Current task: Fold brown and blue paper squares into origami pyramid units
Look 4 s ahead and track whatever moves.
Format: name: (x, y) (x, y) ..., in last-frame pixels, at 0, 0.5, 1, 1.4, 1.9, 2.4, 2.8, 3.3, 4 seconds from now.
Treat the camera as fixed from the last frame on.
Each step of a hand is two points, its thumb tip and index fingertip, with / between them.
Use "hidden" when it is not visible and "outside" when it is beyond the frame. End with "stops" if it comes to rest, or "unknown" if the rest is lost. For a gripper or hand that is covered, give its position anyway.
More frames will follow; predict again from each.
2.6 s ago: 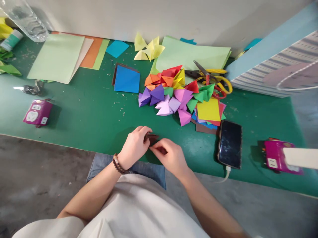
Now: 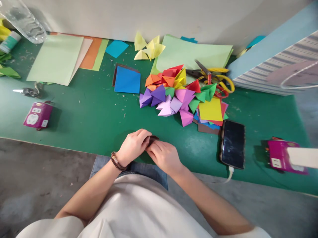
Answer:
brown folded origami unit: (153, 139) (155, 133) (161, 75) (167, 67) (165, 68) (172, 36) (176, 36) (185, 24) (182, 21)
left hand: (147, 138)/(152, 137) (148, 128)/(152, 126) (149, 65)/(155, 64) (161, 64)/(163, 64) (160, 62)/(163, 63) (157, 33)/(154, 43) (160, 39)/(165, 42) (169, 55)/(168, 73) (151, 53)/(173, 7)
right hand: (148, 146)/(149, 152) (169, 133)/(172, 125) (176, 60)/(173, 68) (181, 55)/(177, 55) (179, 46)/(173, 57) (189, 32)/(183, 38) (187, 31)/(176, 41) outside/(211, 6) (203, 37)/(198, 26)

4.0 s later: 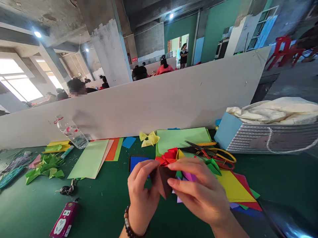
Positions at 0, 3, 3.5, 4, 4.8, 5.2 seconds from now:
brown folded origami unit: (163, 180) (156, 172) stops
left hand: (157, 176)/(159, 164) (144, 214)/(151, 215) outside outside outside outside/(158, 236)

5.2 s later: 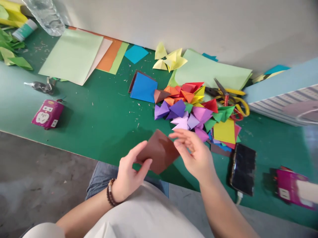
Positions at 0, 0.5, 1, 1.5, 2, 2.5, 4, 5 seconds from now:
brown paper square: (159, 151) (153, 164) (154, 154) (152, 153) (153, 150) (152, 150) (157, 149) (157, 143)
left hand: (148, 160)/(147, 145) (146, 168)/(147, 165) (145, 169)/(150, 167) (142, 168)/(149, 164) (143, 165)/(152, 157) (145, 163)/(151, 158) (151, 159)/(151, 147) (160, 159)/(155, 145)
right hand: (176, 145)/(174, 137) (164, 170)/(154, 167) (159, 153)/(161, 152) (154, 146)/(160, 150) (155, 143)/(161, 149) (155, 143)/(160, 150) (163, 148)/(165, 143) (163, 143)/(166, 145)

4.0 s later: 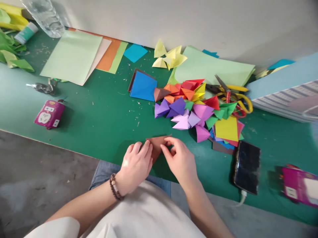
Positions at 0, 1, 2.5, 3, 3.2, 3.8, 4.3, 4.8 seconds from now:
brown paper square: (157, 147) (157, 141) stops
left hand: (151, 157)/(151, 145) (160, 157)/(155, 143) (159, 157)/(154, 144) (160, 157)/(154, 144) (160, 157)/(154, 144) (157, 156)/(153, 144) stops
right hand: (163, 146)/(165, 141) (163, 141)/(166, 143) (165, 134)/(164, 136) (164, 146)/(161, 147) (163, 149)/(161, 150) (162, 158)/(161, 160) (163, 161)/(162, 165) (167, 152)/(164, 153)

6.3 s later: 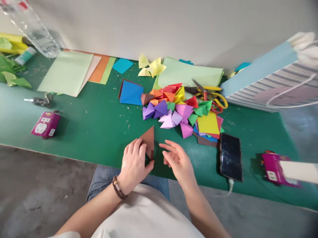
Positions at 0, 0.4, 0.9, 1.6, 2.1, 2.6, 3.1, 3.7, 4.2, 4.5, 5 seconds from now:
brown paper square: (148, 141) (138, 143) (146, 153) (150, 162) (143, 159) (148, 154) (149, 149) stops
left hand: (150, 159)/(146, 146) (125, 151)/(131, 146) (140, 166)/(138, 148) (154, 181)/(147, 152) (135, 157)/(138, 154) (134, 162)/(141, 157) (143, 166)/(146, 158) (147, 163)/(149, 157) (155, 174)/(151, 156) stops
right hand: (164, 152)/(165, 143) (143, 153)/(145, 138) (152, 152)/(153, 155) (154, 159)/(153, 160) (154, 166)/(150, 154) (163, 153)/(151, 155) (149, 143)/(154, 144) stops

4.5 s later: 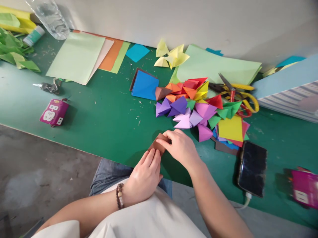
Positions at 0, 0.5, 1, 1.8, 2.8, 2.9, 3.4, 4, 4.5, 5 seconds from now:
left hand: (163, 175)/(160, 156) (163, 175)/(159, 155) (162, 173)/(160, 155) (156, 160)/(160, 153) (153, 156)/(160, 155) stops
right hand: (159, 139)/(165, 142) (158, 139)/(165, 142) (163, 137)/(163, 136) (157, 132)/(157, 131) (159, 129)/(157, 131) (159, 129)/(157, 131) (164, 131)/(161, 129) (167, 146)/(166, 147) (169, 138)/(167, 139) (171, 131)/(168, 130)

